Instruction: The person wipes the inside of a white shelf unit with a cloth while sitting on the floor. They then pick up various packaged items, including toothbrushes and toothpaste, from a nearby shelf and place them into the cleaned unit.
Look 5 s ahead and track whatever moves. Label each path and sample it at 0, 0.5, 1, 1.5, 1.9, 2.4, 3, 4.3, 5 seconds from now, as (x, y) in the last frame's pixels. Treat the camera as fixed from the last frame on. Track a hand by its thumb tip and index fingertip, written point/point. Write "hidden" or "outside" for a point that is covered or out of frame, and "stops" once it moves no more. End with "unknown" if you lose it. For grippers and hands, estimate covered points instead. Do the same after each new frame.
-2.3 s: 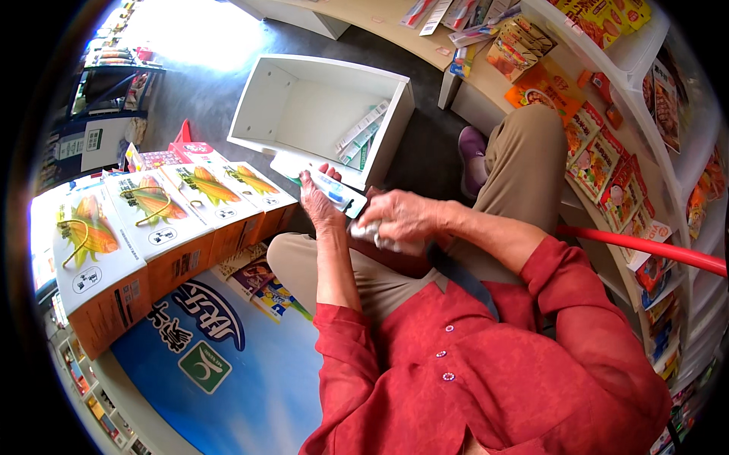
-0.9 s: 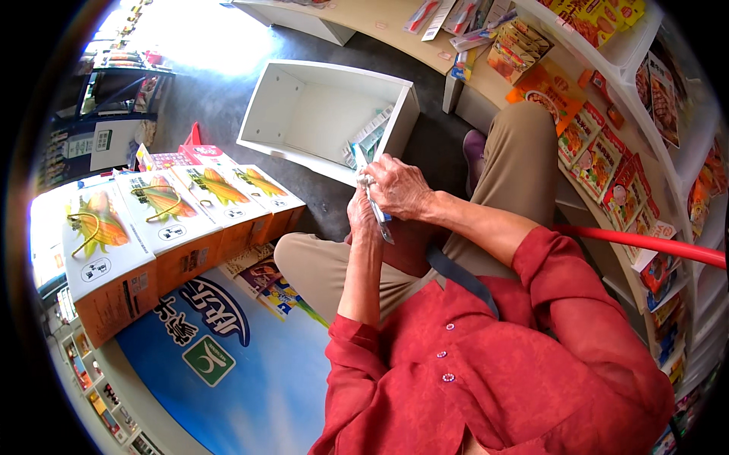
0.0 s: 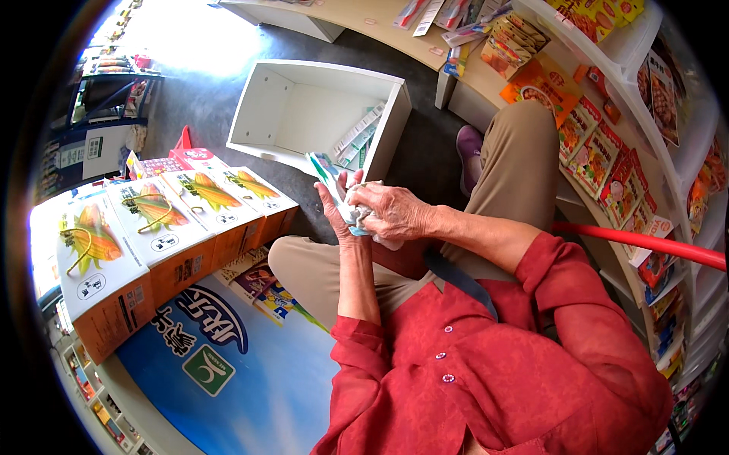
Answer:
green and blue toothbrush pack: (336, 193) (338, 189) (355, 186) (343, 172) (341, 153) (306, 112) stops
crumpled off-white cloth: (362, 217) (363, 194) (381, 188) (380, 195) (378, 197) (384, 183) (403, 175) (405, 145) (418, 150)
left hand: (315, 186)/(348, 175) (325, 187)/(348, 169) (345, 187)/(366, 176) (344, 184)/(345, 188) (338, 160)/(326, 157) (342, 162)/(330, 149) (364, 181)/(363, 177) (391, 191)/(372, 183) (387, 190)/(376, 180)
right hand: (368, 219)/(355, 206) (377, 206)/(366, 195) (381, 215)/(375, 203) (389, 201)/(389, 193) (386, 204)/(386, 195) (392, 194)/(393, 185) (405, 179)/(405, 175) (408, 120)/(404, 115) (419, 133)/(413, 141)

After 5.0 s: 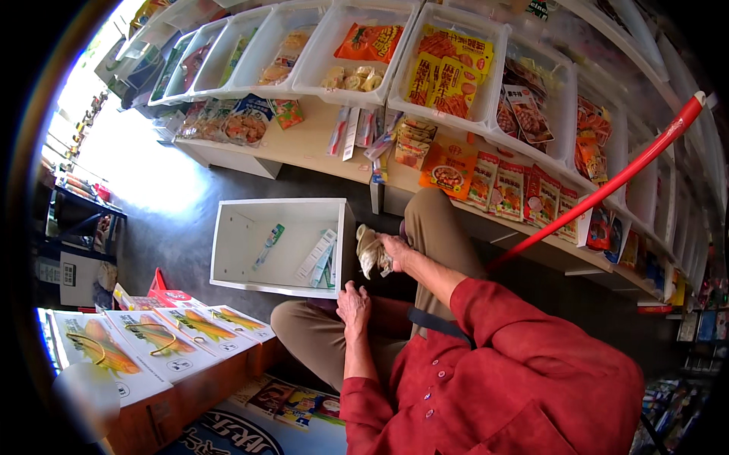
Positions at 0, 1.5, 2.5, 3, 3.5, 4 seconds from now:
crumpled off-white cloth: (371, 251) (371, 246) (361, 248) (366, 293) (374, 297) (376, 294)
left hand: (359, 290)/(348, 285) (387, 284)/(378, 284) (360, 287)/(355, 300) (338, 295)/(345, 307) (340, 300)/(347, 314) (343, 292)/(351, 310)
right hand: (368, 237)/(366, 245) (369, 244)/(365, 242) (359, 243)/(358, 243) (361, 286)/(365, 295) (377, 291)/(380, 305) (381, 288)/(386, 303)

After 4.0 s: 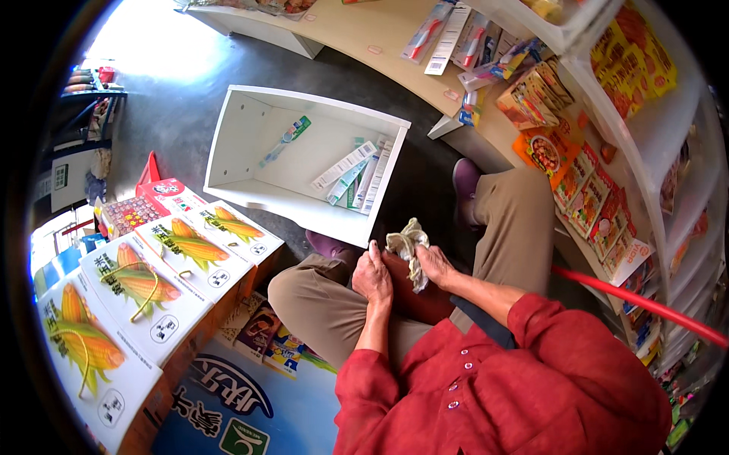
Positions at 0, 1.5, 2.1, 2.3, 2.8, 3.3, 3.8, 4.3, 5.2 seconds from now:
crumpled off-white cloth: (409, 248) (404, 223) (439, 194) (457, 196) (478, 161) (470, 144) (463, 142) (418, 185) (414, 237)
white-backed toothbrush pack with green top: (448, 40) (448, 40) (448, 40) (448, 40) (448, 40) (448, 40) (440, 49) (419, 147) (422, 243)
left hand: (373, 242)/(375, 260) (367, 230)/(369, 243) (374, 224)/(365, 222) (393, 234)/(372, 218) (419, 199)/(414, 180) (435, 92)/(428, 63) (424, 62)/(420, 68) (404, 194)/(413, 193) (417, 267)/(423, 270)
right hand: (418, 245)/(417, 261) (410, 225)/(417, 239) (445, 189)/(438, 188) (456, 184)/(447, 181) (484, 134)/(471, 130) (471, 131)/(459, 128) (465, 132)/(453, 130) (430, 189)/(418, 169) (422, 233)/(416, 222)

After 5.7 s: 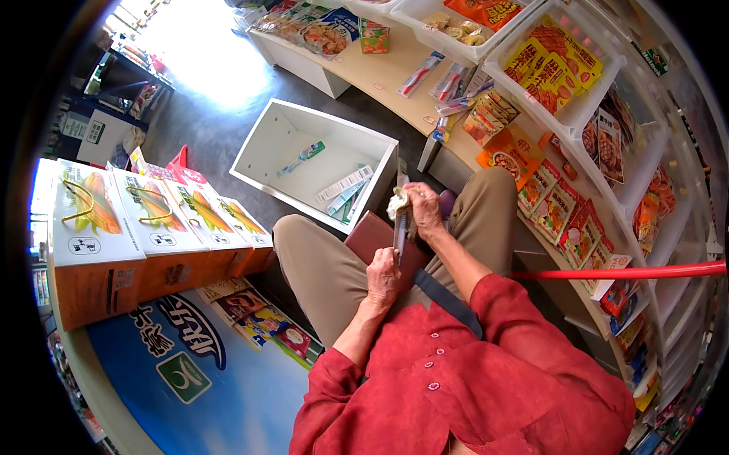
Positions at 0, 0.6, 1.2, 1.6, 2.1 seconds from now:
crumpled off-white cloth: (399, 206) (383, 233) (392, 265) (376, 180) (433, 170)
white-backed toothbrush pack with green top: (400, 216) (363, 191) (340, 201) (376, 225) (380, 235)
left hand: (395, 253)/(393, 252) (363, 231)/(364, 226) (326, 190)/(345, 189) (349, 209)/(386, 223) (364, 221)/(394, 225)
right hand: (404, 194)/(401, 190) (386, 230)/(387, 222) (398, 255)/(390, 249) (379, 214)/(369, 197) (443, 157)/(440, 148)

